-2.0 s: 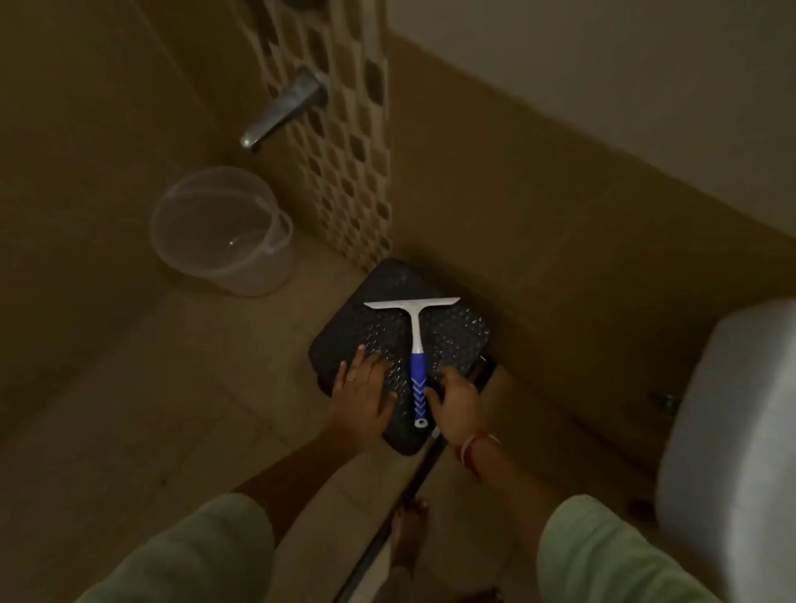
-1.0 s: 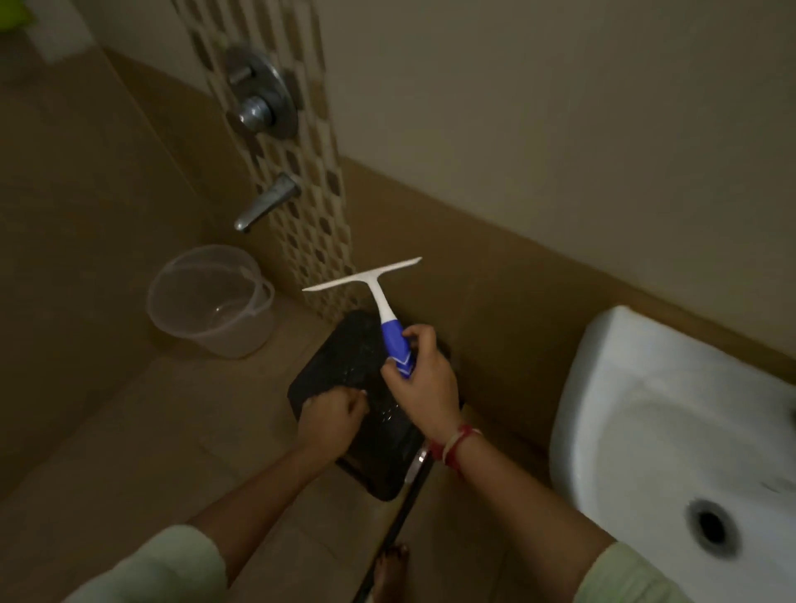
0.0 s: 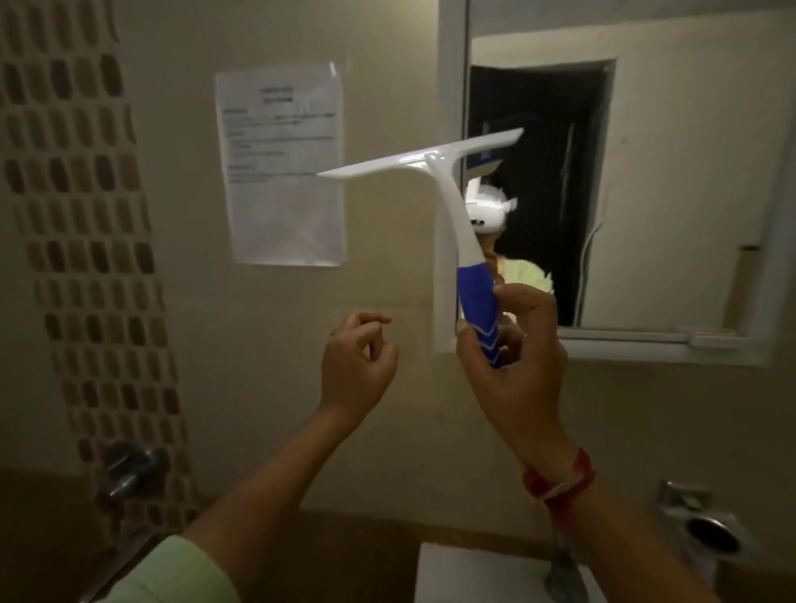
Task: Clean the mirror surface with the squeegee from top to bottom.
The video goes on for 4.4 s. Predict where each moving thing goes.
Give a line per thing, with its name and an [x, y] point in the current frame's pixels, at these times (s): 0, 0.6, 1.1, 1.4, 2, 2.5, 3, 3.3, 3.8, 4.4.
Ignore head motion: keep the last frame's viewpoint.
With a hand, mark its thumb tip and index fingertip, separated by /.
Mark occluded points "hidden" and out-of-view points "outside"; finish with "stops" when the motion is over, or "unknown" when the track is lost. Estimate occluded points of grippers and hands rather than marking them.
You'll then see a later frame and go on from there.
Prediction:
white squeegee with blue handle: [471, 262] [680, 41] outside outside outside outside [615, 41] [585, 125] [582, 147] [570, 215]
left hand: [382, 348]/[373, 361] [456, 144]/[444, 91] [448, 143]/[446, 97] [448, 144]/[447, 98] [445, 149]/[441, 103] [447, 154]/[444, 109] [447, 158]/[444, 111] [449, 156]/[443, 111] [445, 157]/[442, 115] [443, 171]/[441, 128]
right hand: [461, 327]/[494, 290] [650, 119]/[702, 73] [575, 40]/outside [564, 31]/outside [579, 41]/outside [590, 64]/outside [591, 121]/[634, 48] [552, 198]/[592, 139] [548, 214]/[590, 162] [541, 276]/[576, 232]

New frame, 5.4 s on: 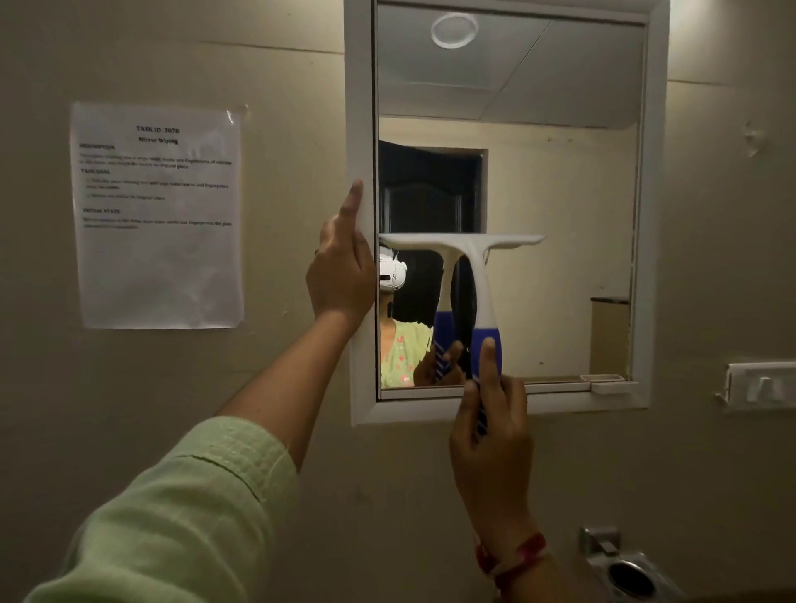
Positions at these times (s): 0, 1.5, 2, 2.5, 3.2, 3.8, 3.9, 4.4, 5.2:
white squeegee with blue handle: [485, 324] [484, 368] [481, 413] [483, 432] [484, 446] [490, 495] [513, 477] [613, 200] [571, 62]
left hand: [354, 227]/[350, 187] [356, 259]/[350, 221] [356, 262]/[350, 224] [362, 260]/[354, 225] stops
right hand: [460, 386]/[489, 341] [466, 430]/[493, 382] [460, 475]/[482, 429] [460, 496]/[483, 451] [461, 512]/[484, 465] [464, 567]/[495, 516] [487, 548]/[515, 502] [586, 263]/[618, 226] [551, 118]/[572, 86]

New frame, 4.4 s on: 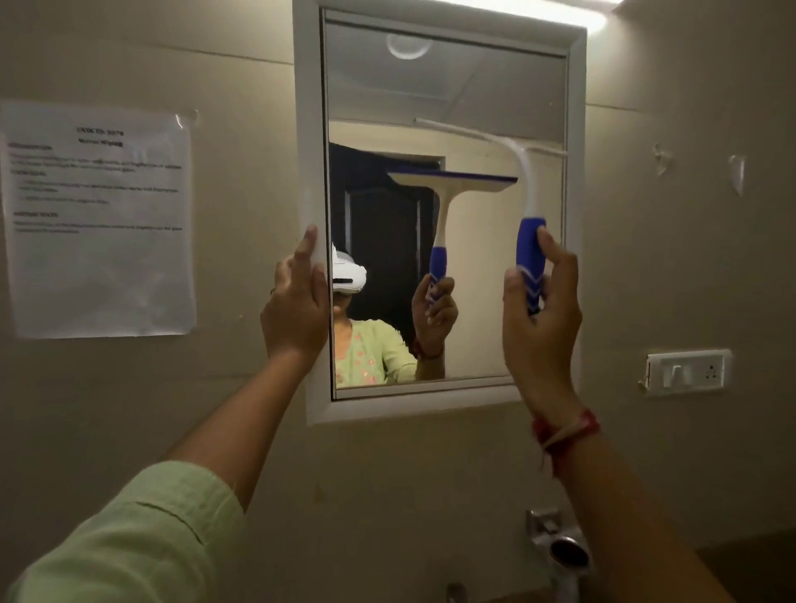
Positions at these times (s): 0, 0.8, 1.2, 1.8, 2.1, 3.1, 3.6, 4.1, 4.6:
white squeegee with blue handle: [532, 215] [498, 93] [503, 122] [502, 150] [500, 204] [496, 279] [497, 315] [498, 343] [502, 364]
right hand: [513, 270]/[538, 238] [483, 141]/[500, 113] [486, 171]/[506, 140] [483, 198]/[506, 167] [482, 253]/[504, 220] [477, 330]/[495, 293] [480, 366]/[494, 331] [481, 396]/[497, 362] [484, 418]/[498, 382]

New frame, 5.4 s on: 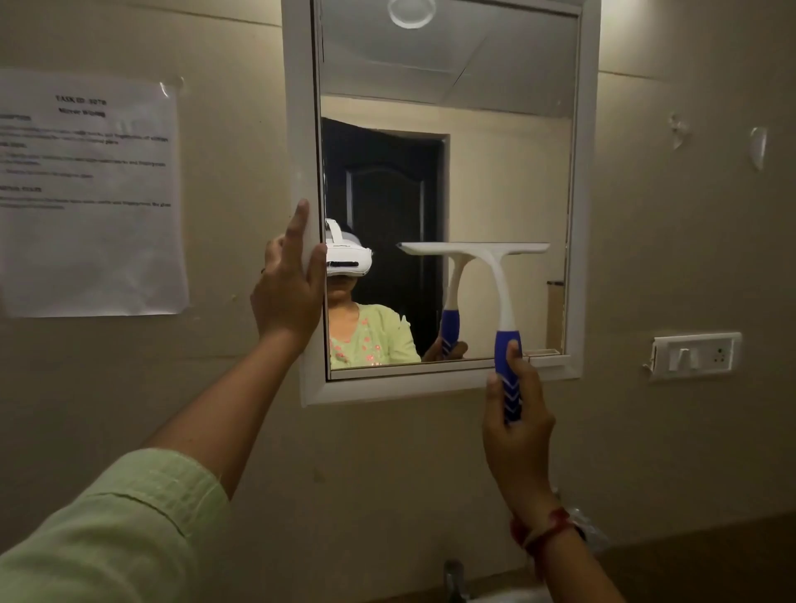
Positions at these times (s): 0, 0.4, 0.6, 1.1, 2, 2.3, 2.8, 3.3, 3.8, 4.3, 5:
white squeegee with blue handle: [507, 327] [498, 372] [501, 372] [507, 381] [511, 409] [509, 418] [511, 444] [551, 400] [562, 129] [554, 55] [554, 78]
right hand: [490, 382]/[507, 347] [481, 424]/[496, 391] [480, 430]/[495, 393] [488, 440]/[504, 398] [496, 476]/[514, 427] [494, 480]/[512, 434] [495, 507]/[513, 459] [534, 463]/[548, 423] [549, 186]/[569, 156] [539, 110]/[558, 82] [535, 131]/[556, 103]

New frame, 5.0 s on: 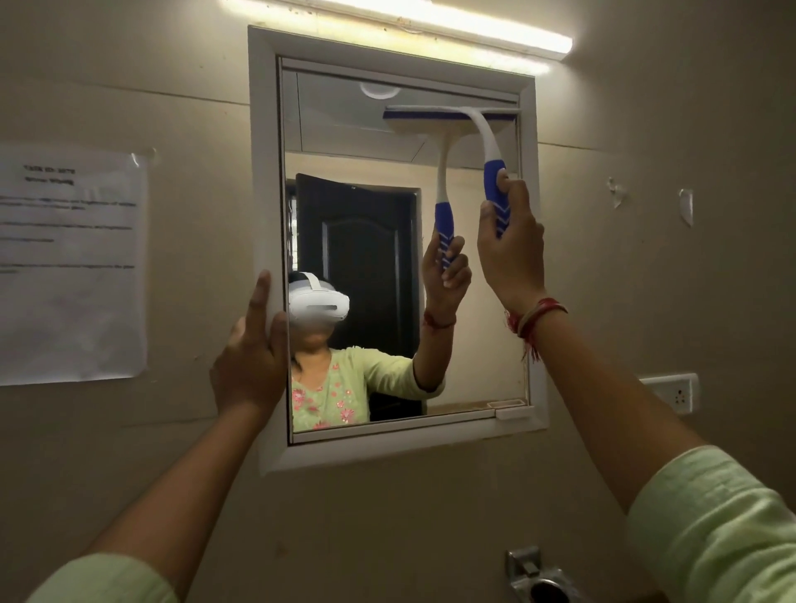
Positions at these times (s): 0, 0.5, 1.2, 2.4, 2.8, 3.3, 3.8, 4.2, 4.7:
white squeegee with blue handle: [494, 158] [497, 180] [499, 215] [499, 311] [499, 302] [502, 318] [501, 356] [502, 409] [504, 408]
right hand: [481, 202]/[498, 177] [486, 224]/[503, 200] [489, 258]/[505, 234] [486, 360]/[501, 329] [488, 348]/[503, 320] [492, 365]/[505, 335] [488, 407]/[502, 376] [488, 464]/[500, 432] [493, 463]/[504, 429]

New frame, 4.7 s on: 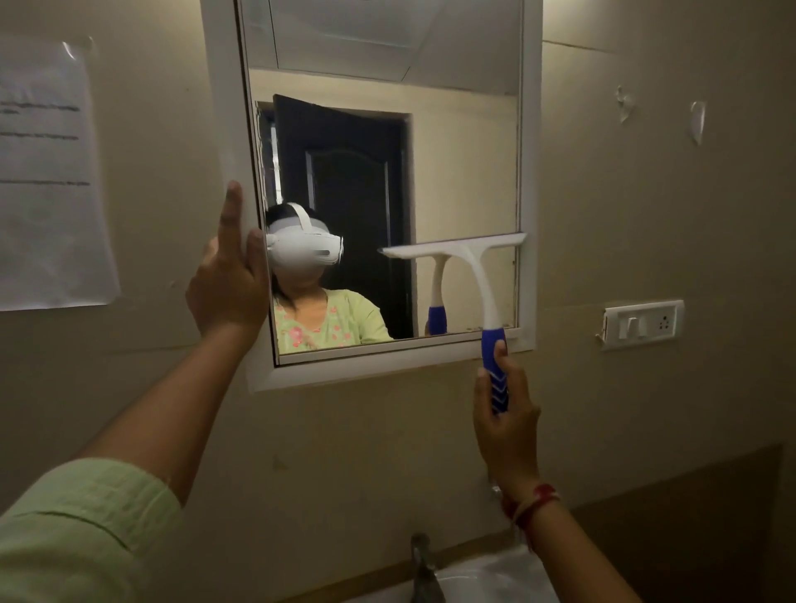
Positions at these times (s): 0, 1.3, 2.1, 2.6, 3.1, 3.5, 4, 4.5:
white squeegee with blue handle: [493, 326] [485, 348] [483, 300] [490, 324] [492, 376] [492, 382] [491, 381] [493, 357]
right hand: [479, 378]/[491, 347] [470, 398]/[483, 369] [467, 355]/[483, 324] [475, 376]/[494, 344] [480, 429]/[496, 393] [478, 435]/[494, 402] [477, 432]/[492, 399] [481, 409]/[494, 380]

